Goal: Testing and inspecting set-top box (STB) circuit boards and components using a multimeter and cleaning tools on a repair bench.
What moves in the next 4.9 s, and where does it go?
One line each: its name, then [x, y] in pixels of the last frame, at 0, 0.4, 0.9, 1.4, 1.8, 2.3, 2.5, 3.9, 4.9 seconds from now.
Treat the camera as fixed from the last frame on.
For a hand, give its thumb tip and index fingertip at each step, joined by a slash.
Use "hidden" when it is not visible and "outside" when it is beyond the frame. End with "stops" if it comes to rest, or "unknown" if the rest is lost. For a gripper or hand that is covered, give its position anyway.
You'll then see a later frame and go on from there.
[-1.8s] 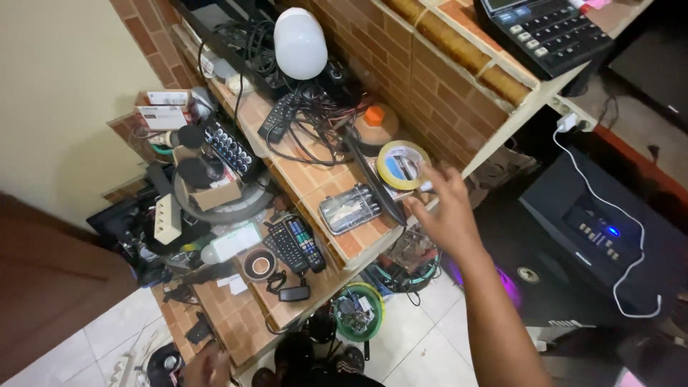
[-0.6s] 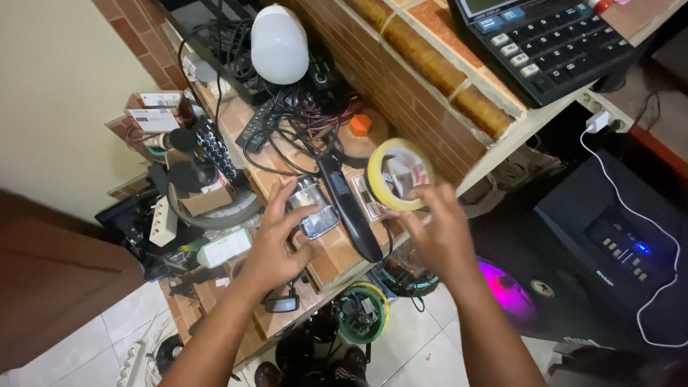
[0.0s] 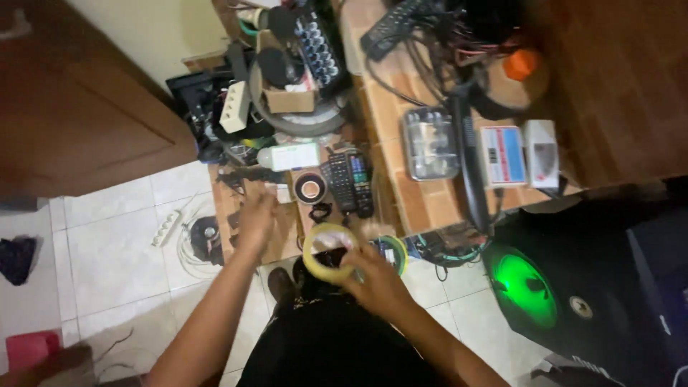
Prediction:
yellow tape roll: [331, 253] [311, 189] [307, 188] [311, 192] stops
left hand: [268, 193]/[278, 199] [287, 172]/[287, 172] [295, 179]/[287, 175] [296, 197]/[286, 184] [266, 235]/[267, 234] [259, 246]/[268, 248] [270, 249]/[277, 248] [317, 229]/[333, 227] [273, 277]/[285, 269]
right hand: [337, 281]/[343, 271] [322, 215]/[323, 197] [343, 212]/[365, 193] [337, 151]/[339, 150] [329, 149]/[333, 147] [324, 154]/[325, 151] [322, 152]/[328, 149] [384, 190]/[386, 191] [458, 272]/[466, 262]

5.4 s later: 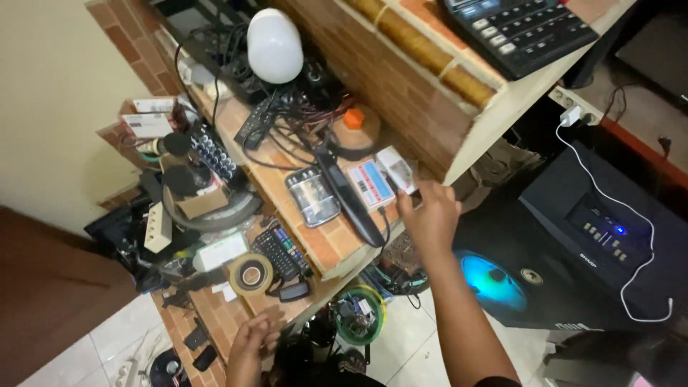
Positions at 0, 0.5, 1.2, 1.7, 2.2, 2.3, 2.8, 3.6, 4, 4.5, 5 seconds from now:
small white remote control: [397, 170] [407, 192] [395, 178] stops
large white light bulb: [275, 45] [275, 45] [275, 45] [275, 45] [275, 45] [275, 45] [275, 45] [259, 53] outside outside outside
left hand: [261, 321]/[266, 316] [305, 224]/[282, 205] [323, 211]/[299, 189] [307, 212]/[297, 194] [290, 216]/[293, 203] [265, 208]/[261, 194] [234, 73]/[219, 82] [284, 78]/[241, 34] [215, 54]/outside outside outside
right hand: [404, 196]/[415, 183] [419, 213]/[427, 202] [306, 143]/[305, 115] [306, 93]/[304, 77] [296, 152]/[295, 118] [297, 179]/[299, 164] [281, 217]/[289, 205] [285, 211]/[294, 204] [289, 213]/[305, 207] [320, 206]/[327, 205] [320, 211]/[329, 210]

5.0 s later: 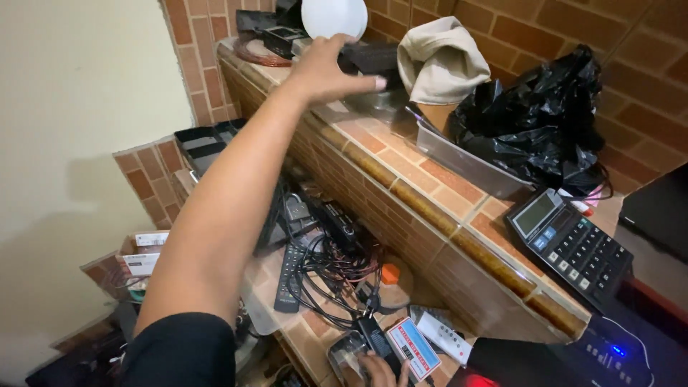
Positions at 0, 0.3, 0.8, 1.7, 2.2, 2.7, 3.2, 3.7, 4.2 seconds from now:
black set-top box: [369, 62] [362, 50] [361, 42] hidden hidden [359, 79] stops
black compartment tray with cables: [220, 161] [220, 161] [220, 161] [243, 181] [236, 181] [232, 186] [233, 178] [232, 175] [230, 187]
left hand: [380, 85]/[358, 41] [357, 44]/[330, 33] [339, 35]/[310, 28] [269, 254]/[260, 242] [255, 253]/[238, 258] [248, 266]/[232, 265] stops
right hand: [352, 363]/[358, 357] [353, 360]/[359, 352] [341, 367]/[346, 366] outside/[345, 371] outside/[348, 371] [338, 385]/[351, 367] [345, 386]/[359, 368] [345, 384]/[359, 370] [339, 383]/[352, 372]

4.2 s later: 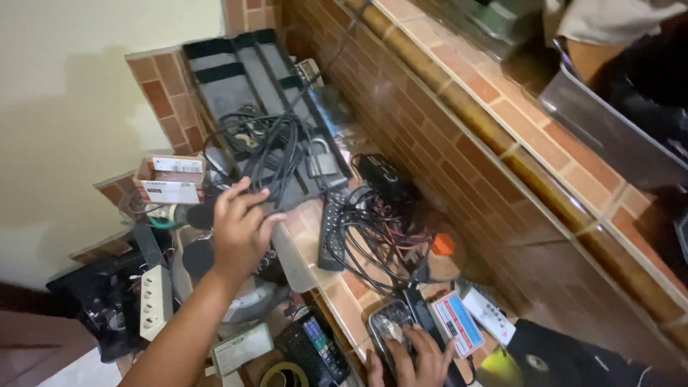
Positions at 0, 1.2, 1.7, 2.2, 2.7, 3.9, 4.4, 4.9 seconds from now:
small clear bag of colored heat-shrink tubes: hidden hidden hidden [361, 170] outside outside hidden hidden
left hand: [284, 215]/[266, 217] [316, 186]/[305, 174] [330, 123]/[327, 126] [336, 181]/[339, 180] outside outside unknown

